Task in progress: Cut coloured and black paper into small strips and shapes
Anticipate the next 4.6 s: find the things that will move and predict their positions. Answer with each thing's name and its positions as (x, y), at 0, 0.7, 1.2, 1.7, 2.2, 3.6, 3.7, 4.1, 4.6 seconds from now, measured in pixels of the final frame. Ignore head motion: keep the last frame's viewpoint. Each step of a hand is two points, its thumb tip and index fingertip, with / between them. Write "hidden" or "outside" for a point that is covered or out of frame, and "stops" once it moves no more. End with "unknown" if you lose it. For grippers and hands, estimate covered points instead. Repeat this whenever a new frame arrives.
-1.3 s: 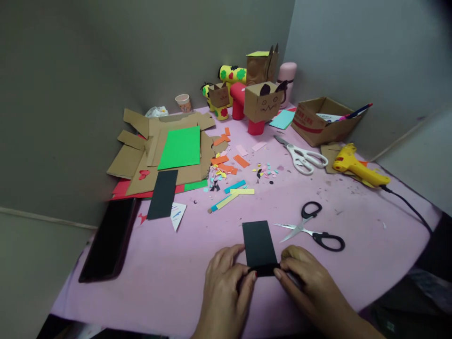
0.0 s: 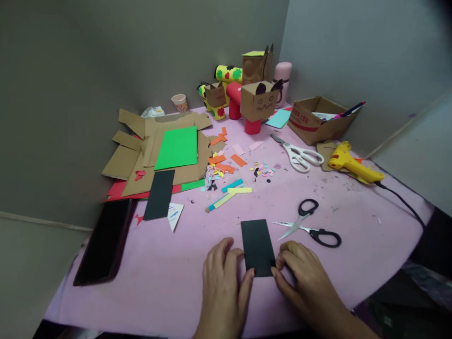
black paper rectangle: (258, 248) (258, 248) (258, 264) (261, 269) (261, 265) (321, 319) (332, 334) outside outside
left hand: (245, 269)/(246, 259) (257, 305)/(262, 279) (247, 286)/(245, 258) (253, 286)/(238, 243) (255, 301)/(249, 266) outside outside outside outside
right hand: (278, 266)/(278, 273) (292, 290)/(271, 273) (294, 294)/(277, 286) (279, 284)/(272, 264) (280, 283)/(273, 258) outside/(290, 321) outside outside outside

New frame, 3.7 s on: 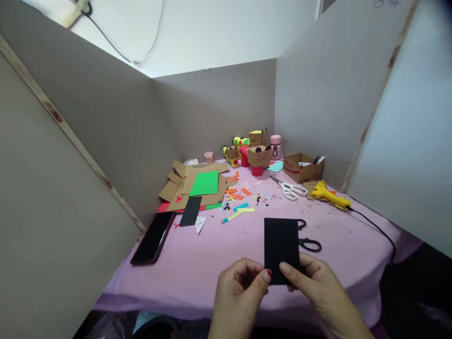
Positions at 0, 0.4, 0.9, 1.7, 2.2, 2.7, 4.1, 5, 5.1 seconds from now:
black paper rectangle: (282, 250) (277, 250) (276, 250) (256, 258) (266, 258) (268, 259) (269, 266) stops
right hand: (277, 263)/(273, 269) (281, 272)/(281, 289) (281, 268)/(288, 291) (289, 259)/(298, 276) (279, 277)/(297, 299) (278, 280)/(288, 307) (276, 280)/(284, 300) (280, 276)/(292, 297) (279, 280)/(283, 294)

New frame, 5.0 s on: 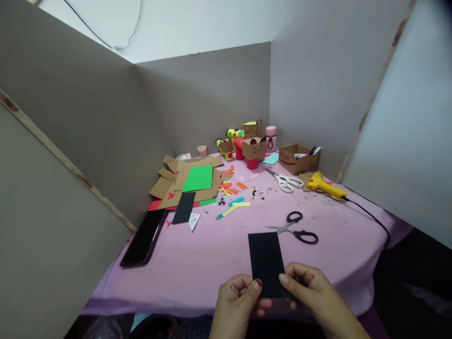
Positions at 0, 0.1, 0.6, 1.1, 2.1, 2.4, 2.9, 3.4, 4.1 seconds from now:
black paper rectangle: (268, 265) (266, 262) (261, 261) (262, 265) (258, 258) (252, 255) (245, 251) (235, 244) (253, 248)
black-handled scissors: (292, 229) (292, 229) (292, 229) (292, 229) (292, 229) (292, 229) (287, 228) (307, 231) (294, 237)
left hand: (264, 277)/(257, 293) (264, 276)/(257, 293) (265, 281)/(258, 297) (269, 289)/(262, 298) (266, 288)/(258, 272) (256, 272)/(251, 279) (239, 256)/(249, 266) (253, 272)/(245, 261) (241, 247)/(234, 239)
right hand: (276, 273)/(289, 293) (275, 277)/(279, 290) (273, 276)/(285, 300) (272, 281)/(277, 294) (272, 274)/(275, 288) (294, 245)/(291, 238) (296, 237)/(285, 221) (306, 233)/(300, 224) (275, 247)/(285, 257)

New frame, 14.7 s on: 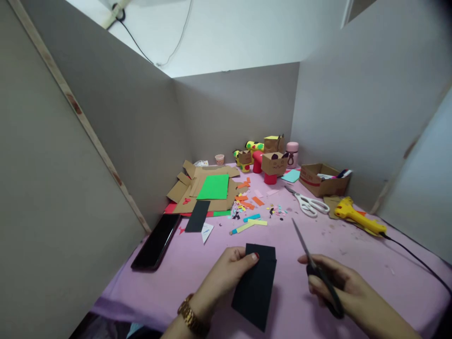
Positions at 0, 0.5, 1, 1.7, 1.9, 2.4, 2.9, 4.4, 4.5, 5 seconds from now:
black paper rectangle: (256, 291) (220, 217) (220, 212) stops
black-handled scissors: (316, 271) (305, 248) (297, 231) (320, 242) stops
narrow black paper strip: (262, 251) (230, 211) (213, 188) (269, 258) (272, 261) (274, 264) (273, 262) (273, 267) (272, 266) (278, 259)
left hand: (266, 257)/(268, 271) (221, 199)/(220, 204) (215, 195)/(217, 199) (263, 260)/(266, 255) (262, 254)/(266, 262) (262, 260)/(269, 268) (264, 259)/(268, 267) unknown

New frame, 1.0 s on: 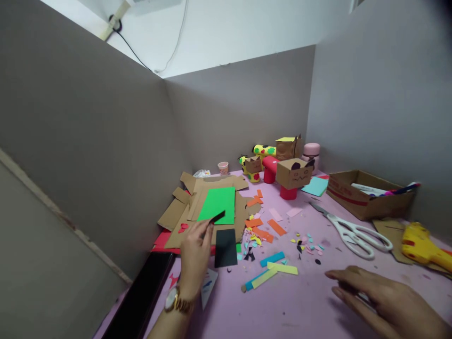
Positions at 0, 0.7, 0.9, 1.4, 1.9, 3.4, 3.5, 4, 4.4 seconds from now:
black-handled scissors: (351, 287) (405, 320) stops
narrow black paper strip: (216, 218) outside outside outside outside outside outside outside outside
left hand: (219, 229)/(223, 233) outside outside outside outside unknown
right hand: (334, 291)/(317, 277) outside outside outside outside outside outside outside outside

